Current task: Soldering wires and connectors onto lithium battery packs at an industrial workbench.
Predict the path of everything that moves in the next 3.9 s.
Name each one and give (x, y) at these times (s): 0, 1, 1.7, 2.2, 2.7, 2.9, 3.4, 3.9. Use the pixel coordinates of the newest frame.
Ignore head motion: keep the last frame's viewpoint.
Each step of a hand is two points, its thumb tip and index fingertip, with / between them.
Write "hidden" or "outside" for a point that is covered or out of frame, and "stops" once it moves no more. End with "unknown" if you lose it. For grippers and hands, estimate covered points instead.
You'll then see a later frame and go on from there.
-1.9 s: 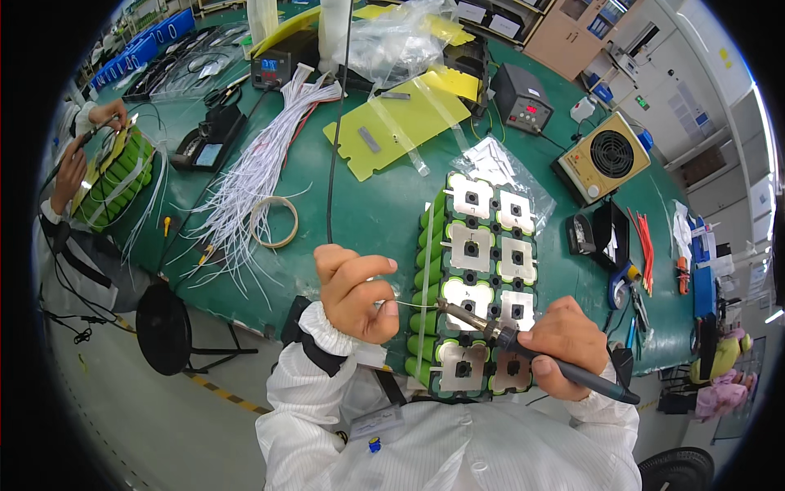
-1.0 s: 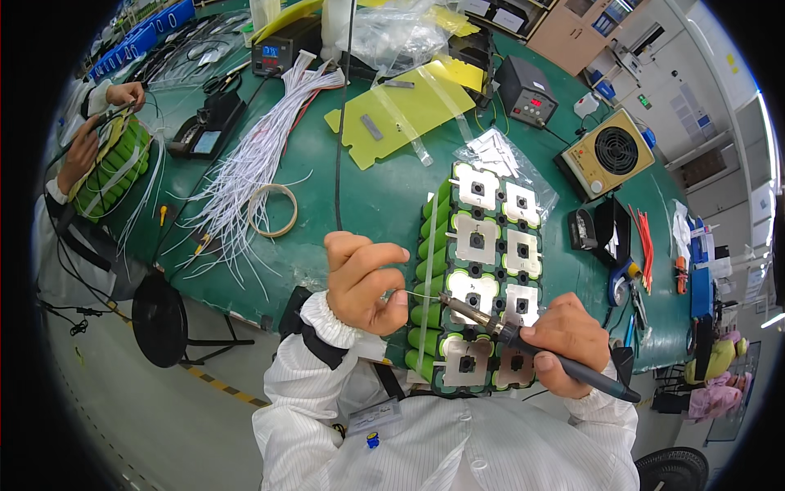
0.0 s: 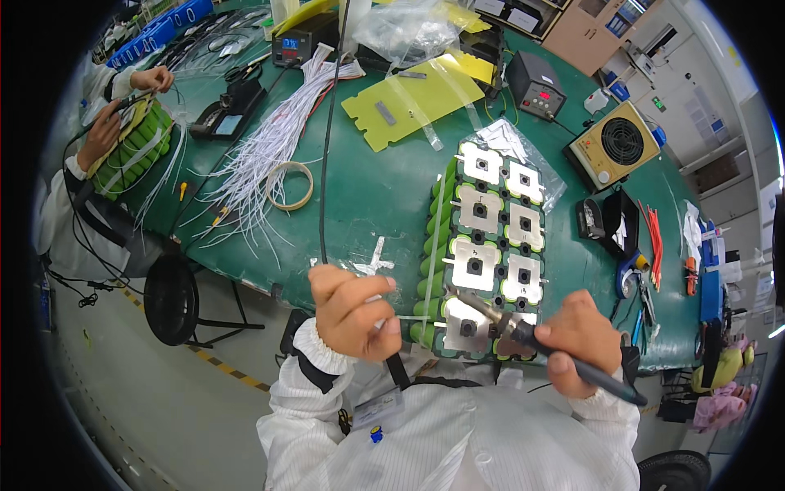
soldering iron: (537, 339) (529, 307) (528, 310) (533, 355) (525, 364) stops
solder wire in black sleeve: (323, 249) (330, 215) (330, 215) (313, 270) (319, 268) (322, 268) stops
left hand: (391, 314)/(384, 311) (402, 267)/(400, 263) (401, 266)/(401, 265) (383, 325)/(386, 321) unknown
right hand: (544, 354)/(538, 332) (531, 315)/(524, 295) (532, 318)/(525, 298) (538, 364)/(532, 349) (526, 370)/(522, 356) stops

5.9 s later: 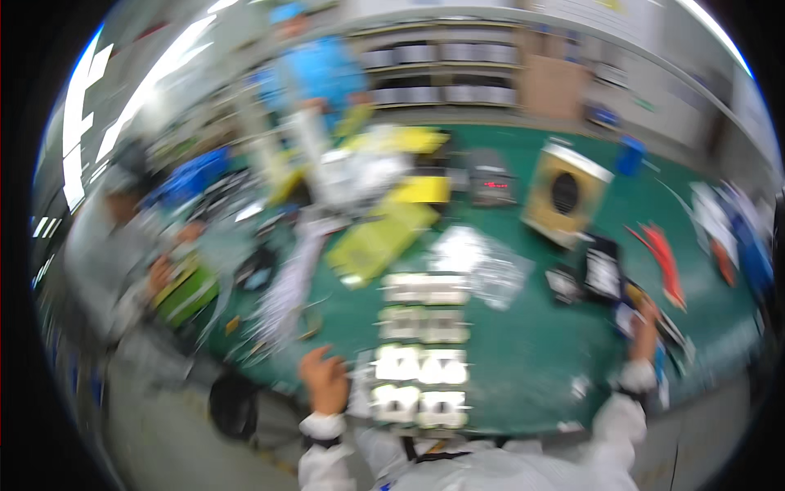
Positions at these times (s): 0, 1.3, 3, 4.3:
left hand: (340, 368)/(340, 363) (360, 358)/(357, 354) stops
right hand: (647, 310)/(642, 304) (541, 328)/(538, 327) stops

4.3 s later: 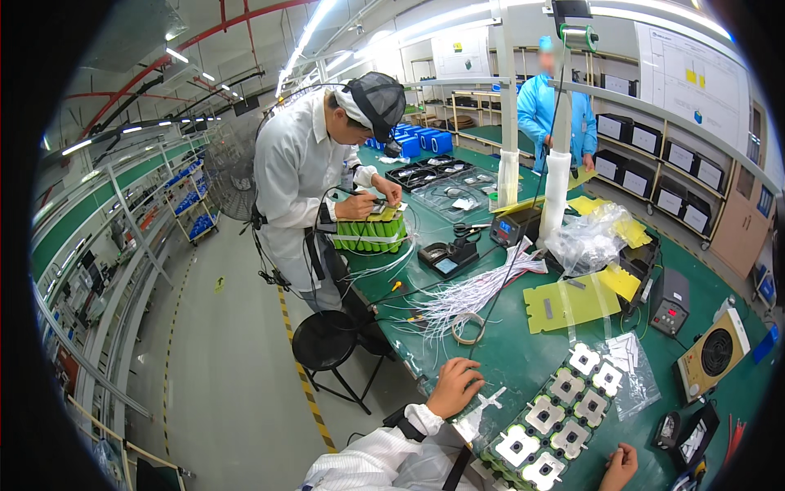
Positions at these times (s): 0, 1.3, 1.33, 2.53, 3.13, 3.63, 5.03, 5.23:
solder wire in black sleeve: (475, 347) (418, 248) (430, 252) (485, 340) (485, 342) (487, 341) (492, 336) (495, 339)
left hand: (482, 384)/(480, 379) (399, 223)/(399, 227) (411, 232)/(412, 236) (502, 373)/(499, 369) (500, 371)/(496, 367) (499, 371)/(495, 367) (493, 365)/(491, 361) (494, 365)/(492, 362)
right hand: (620, 449)/(618, 447) (625, 449)/(625, 448) (626, 451)/(626, 449) (632, 460)/(639, 450) (633, 463)/(635, 457) stops

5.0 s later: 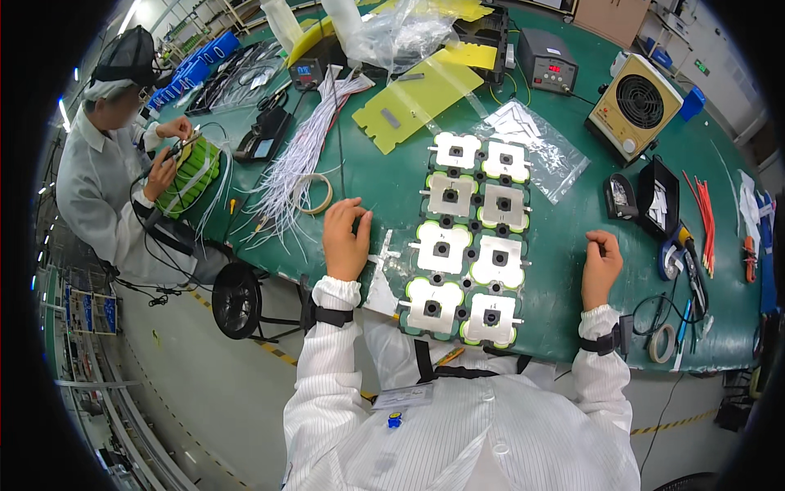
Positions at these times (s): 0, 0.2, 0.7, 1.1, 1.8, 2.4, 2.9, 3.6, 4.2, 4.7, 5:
solder wire in black sleeve: (343, 187) (349, 187) (352, 197) (354, 197) (354, 158) stops
green battery pack with nickel plates: (471, 236) (471, 236) (471, 236) (471, 236) (471, 236) (471, 236) (471, 236) (480, 231) (477, 237) (481, 239) (502, 242)
left hand: (368, 215)/(362, 212) (370, 215)/(364, 213) (368, 217)/(363, 218) (365, 216)/(358, 220) (336, 228)/(345, 230) (323, 285)/(331, 286) (417, 339)/(401, 318) (450, 347)/(408, 270) (394, 234)/(415, 214) (395, 250)/(409, 216) (441, 206)/(446, 183)

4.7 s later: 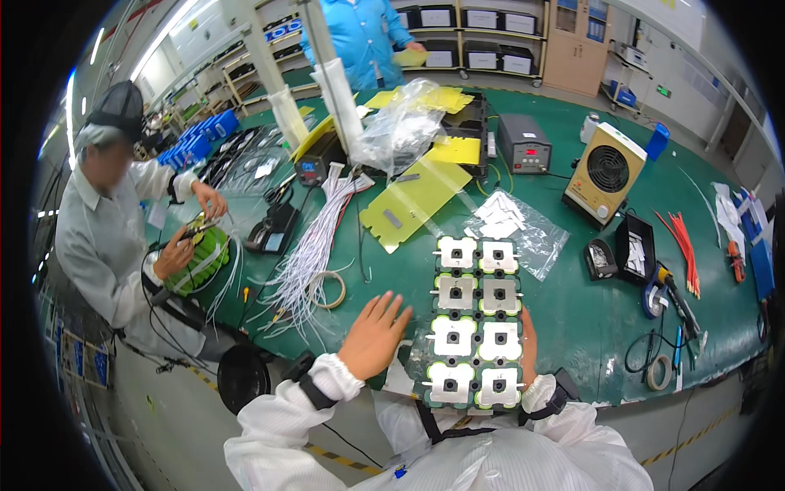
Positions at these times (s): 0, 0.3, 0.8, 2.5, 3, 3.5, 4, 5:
green battery pack with nickel plates: (476, 319) (492, 320) (495, 318) (452, 358) (464, 369) (475, 363) (477, 359) (503, 313)
left hand: (401, 337)/(412, 306) (439, 296)/(441, 275) (448, 298)/(448, 276) (476, 316)/(427, 283) (507, 324)/(450, 308) (519, 326)/(484, 322) (516, 309)/(477, 297) (455, 352)/(404, 318)
right hand: (512, 319)/(504, 302) (528, 322)/(517, 308) (540, 325)/(529, 312) (475, 353)/(454, 334) (474, 367)/(448, 350) (441, 369)/(413, 356) (436, 361)/(427, 356) (589, 323)/(588, 307)

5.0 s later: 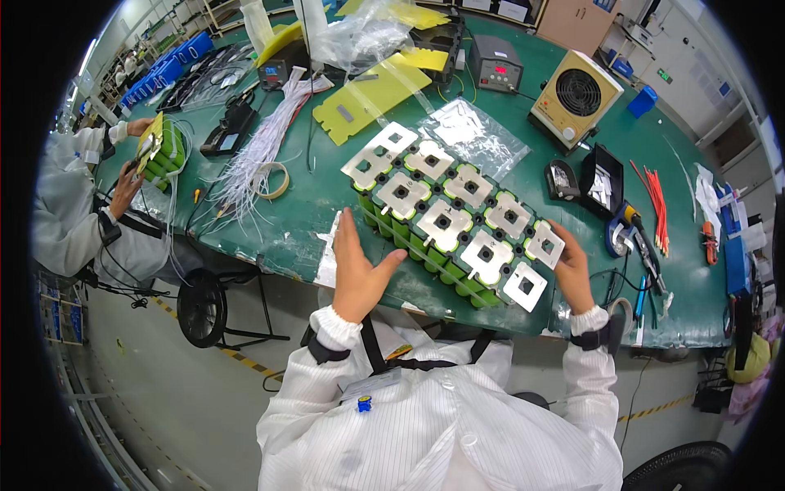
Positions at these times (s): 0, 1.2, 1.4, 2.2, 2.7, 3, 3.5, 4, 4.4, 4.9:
soldering iron: (645, 243) (645, 243) (645, 243) (645, 243) (645, 243) (645, 243) (645, 243) (645, 243) (647, 254) (581, 227)
solder wire in black sleeve: (308, 153) (284, 158) (308, 181) (320, 280) (314, 243) (305, 242) (306, 244) (312, 239) (299, 243) (310, 244)
green battery pack with nickel plates: (451, 215) (443, 219) (443, 219) (443, 219) (443, 218) (442, 217) (434, 197) stops
left hand: (398, 253)/(346, 213) (321, 174)/(318, 172) (331, 231)/(330, 228) (391, 367)/(396, 354) (341, 285)/(342, 280) (341, 281)/(345, 270) (344, 279)/(344, 277) (325, 273)/(327, 266) (323, 283)/(322, 279) (343, 292)/(346, 283)
right hand: (547, 246)/(546, 229) (535, 312)/(545, 286) (589, 336)/(604, 314) (469, 373)/(492, 359) (466, 308)/(486, 274) (459, 311)/(475, 290) (455, 294)/(473, 254) (620, 246)/(622, 243) (645, 240)/(645, 244) (575, 220)/(581, 212)

